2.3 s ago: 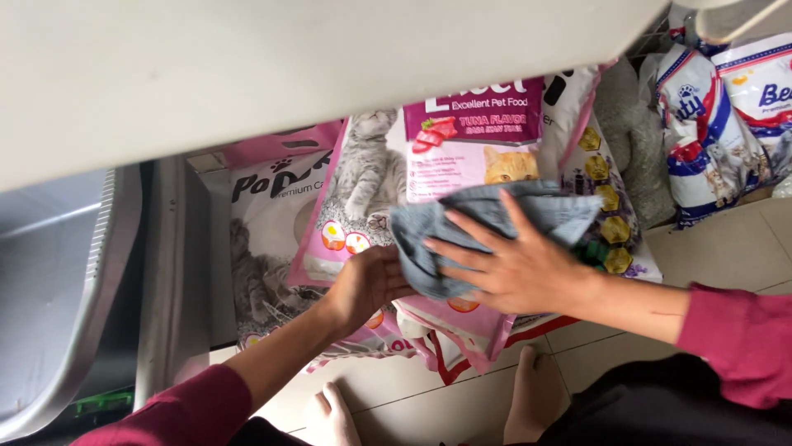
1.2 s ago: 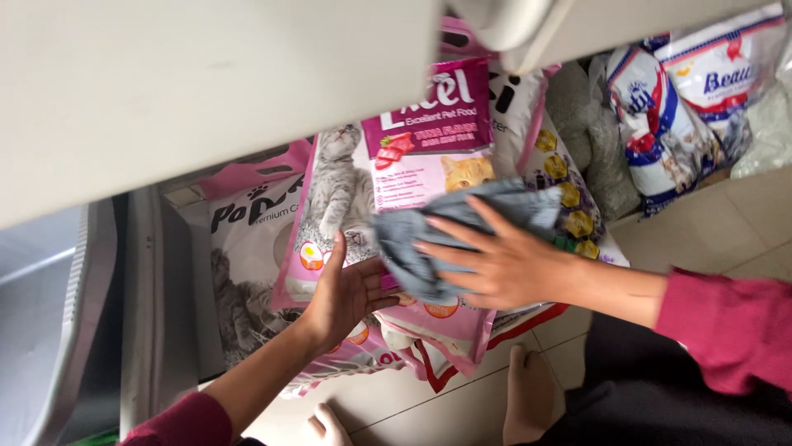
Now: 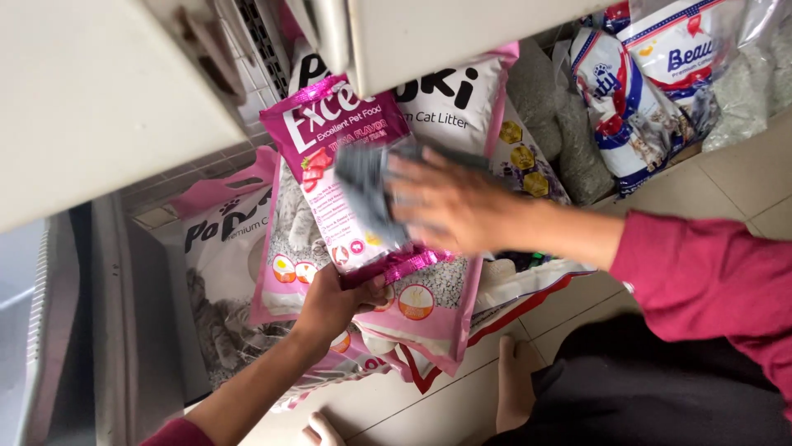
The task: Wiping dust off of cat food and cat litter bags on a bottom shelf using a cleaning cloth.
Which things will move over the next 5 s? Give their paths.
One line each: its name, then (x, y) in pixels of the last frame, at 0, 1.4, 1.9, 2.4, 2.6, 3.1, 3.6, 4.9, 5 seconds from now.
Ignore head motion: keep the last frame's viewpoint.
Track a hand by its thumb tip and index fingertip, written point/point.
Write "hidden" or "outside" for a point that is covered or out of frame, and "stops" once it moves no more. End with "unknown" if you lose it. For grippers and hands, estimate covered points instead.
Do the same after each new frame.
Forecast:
blue-grey cleaning cloth: (390, 183) (394, 153) (385, 233) (388, 140) (378, 242) (387, 191) (437, 129) (419, 153) (433, 133)
pink Excel cat food bag: (356, 180) (411, 211) (407, 208) (409, 216) (405, 207) (408, 216) (407, 220) stops
left hand: (379, 278)/(378, 277) (380, 312)/(374, 298) (372, 310)/(377, 291) (375, 308)/(376, 315) (368, 307)/(382, 313) (375, 305)/(380, 312) stops
right hand: (412, 230)/(390, 214) (370, 206)/(362, 199) (355, 298)/(341, 272) (331, 200)/(312, 167) (351, 307)/(333, 273) (367, 252)/(337, 219) (402, 170)/(392, 128) (406, 208)/(383, 182) (403, 186)/(389, 147)

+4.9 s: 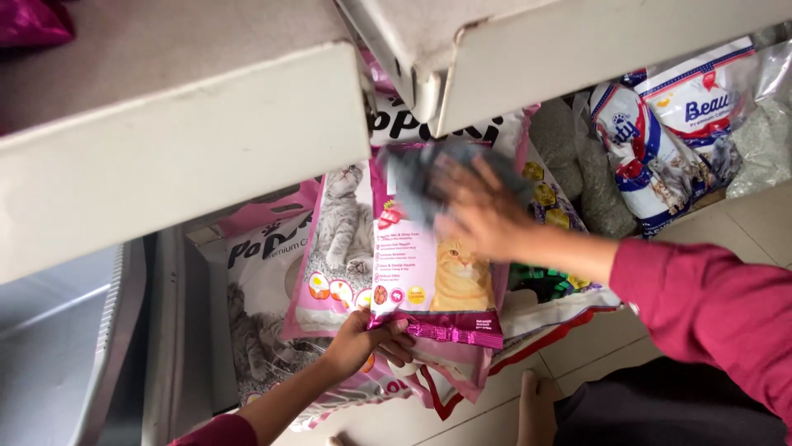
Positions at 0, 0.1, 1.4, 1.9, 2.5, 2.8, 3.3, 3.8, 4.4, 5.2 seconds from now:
blue-grey cleaning cloth: (452, 180) (466, 163) (477, 169) (429, 208) (407, 220) (412, 163) (413, 166) (407, 282) (425, 291) (451, 248)
right hand: (437, 229)/(417, 205) (436, 209)/(424, 174) (451, 194)/(443, 165) (399, 263)/(377, 236) (370, 270)/(369, 253) (365, 208)/(373, 191) (377, 211)/(380, 194) (401, 346)/(371, 314) (425, 336)/(394, 306) (458, 288)/(431, 263)

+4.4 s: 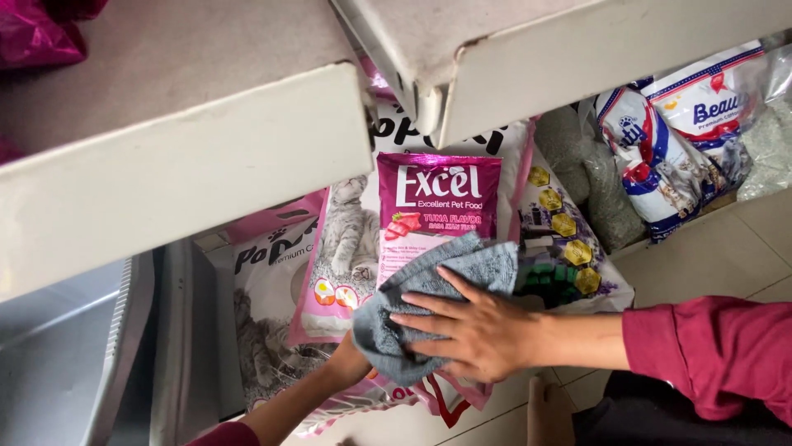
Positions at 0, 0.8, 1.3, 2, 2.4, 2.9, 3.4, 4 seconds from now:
blue-grey cleaning cloth: (431, 301) (456, 257) (455, 309) (441, 274) (468, 176) (440, 276) (410, 296) (393, 265)
right hand: (432, 347)/(400, 317) (464, 297)/(436, 273) (463, 373)/(433, 344) (429, 319)/(428, 307) (447, 211)/(432, 191) (423, 324)/(392, 294) (391, 351)/(373, 325) (359, 314)/(365, 292)

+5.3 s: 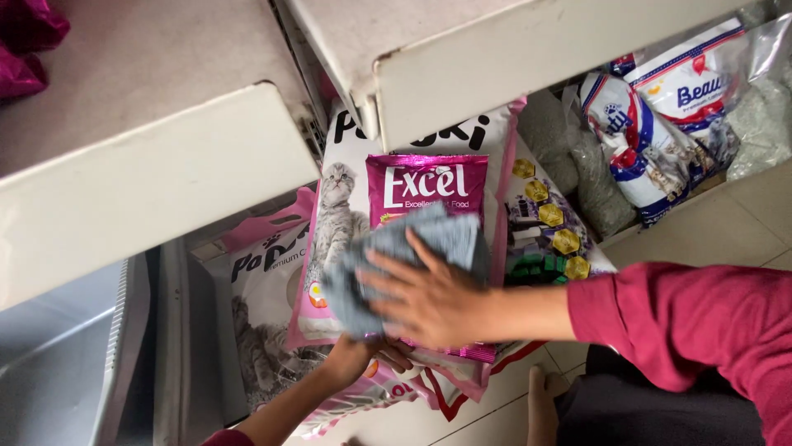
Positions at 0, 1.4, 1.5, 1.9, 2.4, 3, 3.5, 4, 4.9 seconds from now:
blue-grey cleaning cloth: (402, 264) (441, 314) (439, 312) (450, 173) (422, 198) (401, 264) (392, 237) (416, 167) (436, 255)
right hand: (389, 322)/(359, 289) (469, 359)/(440, 337) (471, 358)/(440, 340) (433, 210)/(427, 178) (410, 250)/(379, 220) (376, 317)/(350, 294) (362, 298)/(364, 276) (377, 206)/(375, 179) (430, 307)/(404, 277)

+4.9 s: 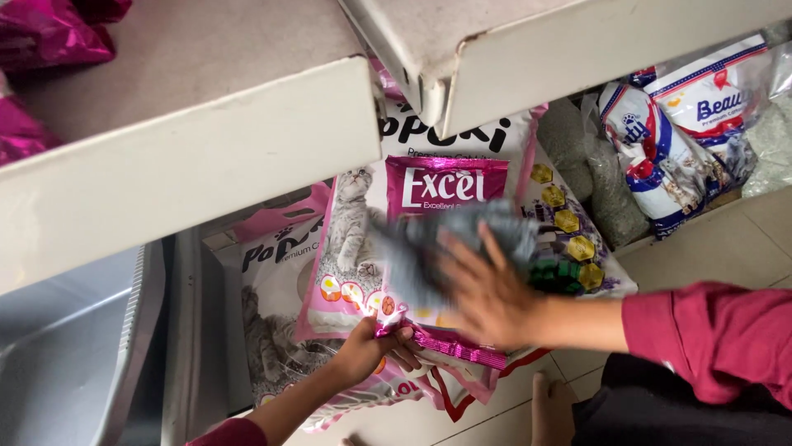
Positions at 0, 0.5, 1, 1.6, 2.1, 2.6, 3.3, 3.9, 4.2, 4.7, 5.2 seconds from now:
blue-grey cleaning cloth: (452, 254) (467, 167) (397, 162) (445, 187) (402, 284) (517, 171) (612, 136) (554, 149) (461, 210) (496, 145) (442, 231)
pink Excel cat food bag: (444, 258) (440, 262) (433, 255) (434, 263) (413, 236) (425, 247) (422, 233) (446, 253) (452, 248) (461, 246) (461, 246)
left hand: (406, 335)/(411, 344) (405, 334)/(408, 348) (398, 331)/(403, 341) (403, 337)/(408, 346) (390, 354)/(396, 343) (397, 318)/(408, 328) (454, 306)/(446, 299) (454, 329)/(402, 239) (435, 319)/(414, 219) (436, 338)/(455, 289) (436, 351)/(443, 309)
right hand: (445, 305)/(420, 274) (446, 195)/(453, 187) (367, 191)/(371, 175) (411, 234)/(417, 210) (413, 353)/(384, 335) (556, 192)/(545, 194) (643, 81)/(629, 86) (566, 183)/(561, 186) (442, 270)/(438, 232) (411, 161)/(412, 138) (427, 285)/(410, 255)

